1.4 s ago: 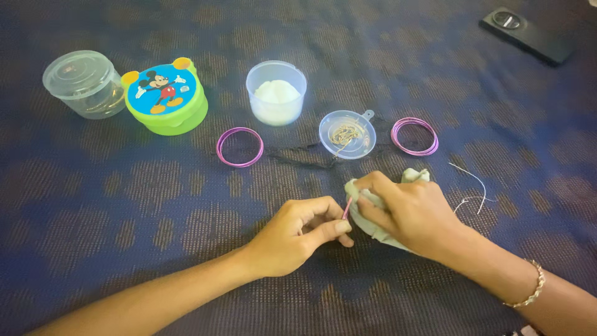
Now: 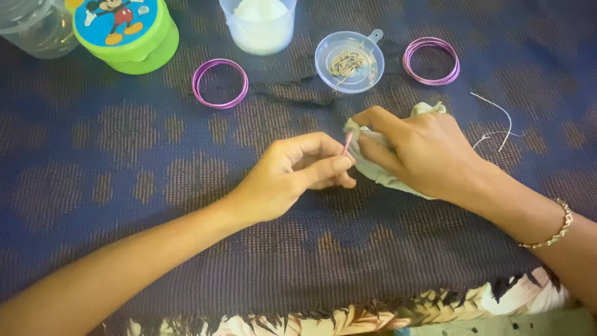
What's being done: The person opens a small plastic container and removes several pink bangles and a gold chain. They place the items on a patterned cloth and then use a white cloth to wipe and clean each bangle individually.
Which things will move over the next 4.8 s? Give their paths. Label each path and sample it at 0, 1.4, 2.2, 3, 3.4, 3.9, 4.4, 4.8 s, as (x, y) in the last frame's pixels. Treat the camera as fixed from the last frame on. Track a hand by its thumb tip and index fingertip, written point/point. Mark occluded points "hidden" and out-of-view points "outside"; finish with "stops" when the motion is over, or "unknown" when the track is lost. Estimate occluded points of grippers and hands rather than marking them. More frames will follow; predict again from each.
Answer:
pink bangle: (348, 149) (344, 162) (342, 154) (340, 158) (341, 157) (345, 167) (340, 162) (341, 159)
white wiping cloth: (384, 159) (419, 143) (385, 166) (383, 165) (382, 166) (435, 141) (384, 165) (382, 167)
left hand: (338, 164)/(347, 165) (335, 167)/(343, 162) (336, 175)/(343, 172) (335, 171)/(341, 178) (334, 171)/(341, 176) (332, 169)/(345, 170) (335, 179)/(340, 182) (333, 171)/(338, 175)
right hand: (362, 146)/(363, 120) (352, 149)/(357, 135) (356, 139)/(355, 121) (355, 150)/(358, 126) (357, 150)/(357, 127) (358, 157)/(356, 145) (355, 152)/(354, 131) (359, 151)/(360, 127)

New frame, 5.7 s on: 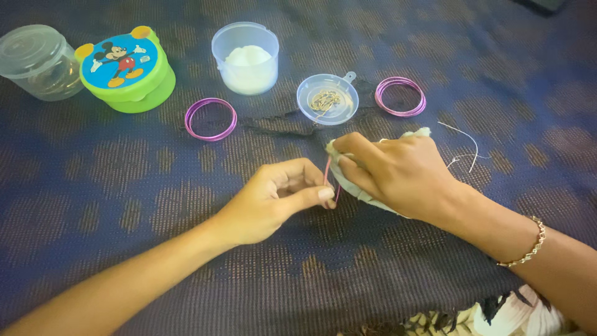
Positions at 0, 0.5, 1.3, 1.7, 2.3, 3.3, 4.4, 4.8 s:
pink bangle: (330, 175) (329, 176) (330, 178) (329, 185) (331, 197) (326, 181) (326, 190) (331, 181)
white wiping cloth: (371, 179) (369, 184) (371, 183) (368, 181) (407, 154) (366, 188) (383, 165) (369, 189)
left hand: (323, 194)/(326, 195) (324, 191)/(327, 193) (326, 192)/(328, 196) (324, 193)/(327, 195) (321, 186)/(330, 189) (322, 195)/(323, 202) (326, 196)/(329, 207) (324, 197)/(330, 207)
right hand: (344, 165)/(344, 146) (345, 163)/(347, 145) (352, 173)/(353, 157) (339, 172)/(339, 155) (342, 185)/(341, 169) (345, 176)/(342, 158) (340, 187)/(338, 169) (354, 176)/(353, 158)

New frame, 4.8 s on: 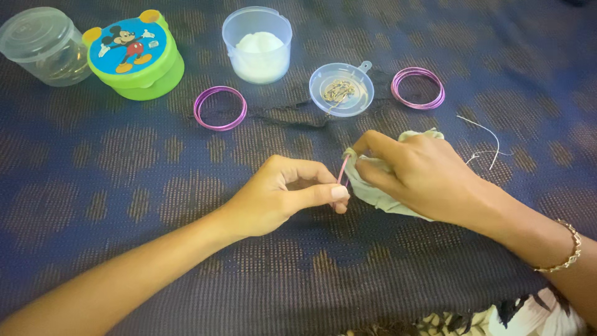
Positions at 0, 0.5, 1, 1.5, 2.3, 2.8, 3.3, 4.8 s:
pink bangle: (342, 175) (334, 200) (343, 174) (341, 175) (346, 185) (337, 191) (340, 176) (339, 183)
white wiping cloth: (381, 185) (443, 151) (380, 185) (382, 187) (424, 157) (403, 162) (381, 187) (380, 193)
right hand: (366, 171)/(365, 153) (360, 172)/(356, 163) (360, 167)/(357, 143) (359, 168)/(359, 150) (354, 180)/(356, 159) (354, 185)/(351, 165) (362, 166)/(357, 147) (358, 181)/(354, 162)

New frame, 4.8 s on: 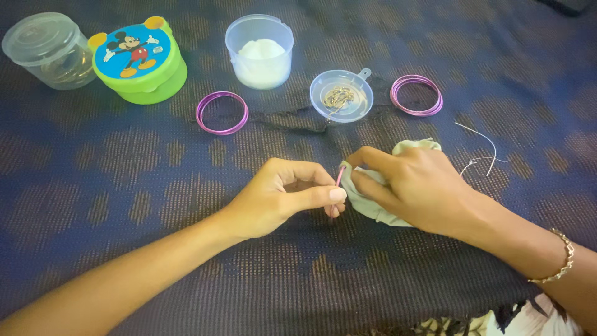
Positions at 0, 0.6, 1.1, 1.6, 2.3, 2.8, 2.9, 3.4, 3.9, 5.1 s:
pink bangle: (339, 184) (337, 201) (343, 183) (343, 184) (346, 172) (340, 181) stops
white wiping cloth: (379, 194) (443, 156) (380, 190) (381, 191) (386, 196) (383, 176) stops
left hand: (333, 195)/(338, 202) (336, 195)/(343, 204) (337, 197)/(343, 206) (336, 197)/(341, 203) (334, 185)/(336, 162) (338, 195)/(342, 207) (335, 193)/(338, 206) (336, 191)/(339, 203) (335, 181)/(340, 198) (333, 183)/(342, 191)
right hand: (358, 182)/(354, 163) (365, 180)/(351, 173) (355, 179)/(357, 154) (357, 181)/(351, 163) (369, 167)/(365, 154) (356, 169)/(356, 150) (356, 168)/(358, 150) (358, 175)/(358, 160) stops

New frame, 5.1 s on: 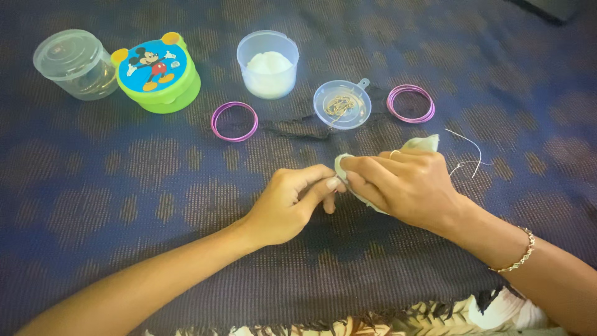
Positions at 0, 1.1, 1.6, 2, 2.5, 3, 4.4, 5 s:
pink bangle: (340, 182) (341, 172) (347, 166) (340, 181) (341, 172) (347, 167) (343, 173) (337, 182)
white wiping cloth: (379, 177) (380, 187) (385, 182) (382, 179) (381, 186) (384, 184) (381, 188) (376, 191)
right hand: (351, 174)/(352, 162) (357, 168)/(360, 151) (367, 157)/(368, 141) (351, 177)/(353, 164) (359, 168)/(361, 150) (367, 157)/(370, 142) (364, 163)/(365, 150) (352, 176)/(349, 160)

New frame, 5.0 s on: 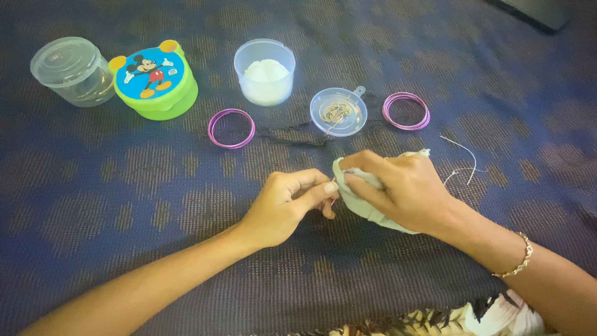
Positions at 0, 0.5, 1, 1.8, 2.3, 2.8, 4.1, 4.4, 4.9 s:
right hand: (349, 181)/(346, 164) (353, 177)/(351, 160) (361, 166)/(362, 151) (353, 176)/(351, 160) (347, 184)/(345, 170) (357, 173)/(360, 160) (352, 174)/(356, 162) (354, 183)/(355, 174) (349, 184)/(345, 163)

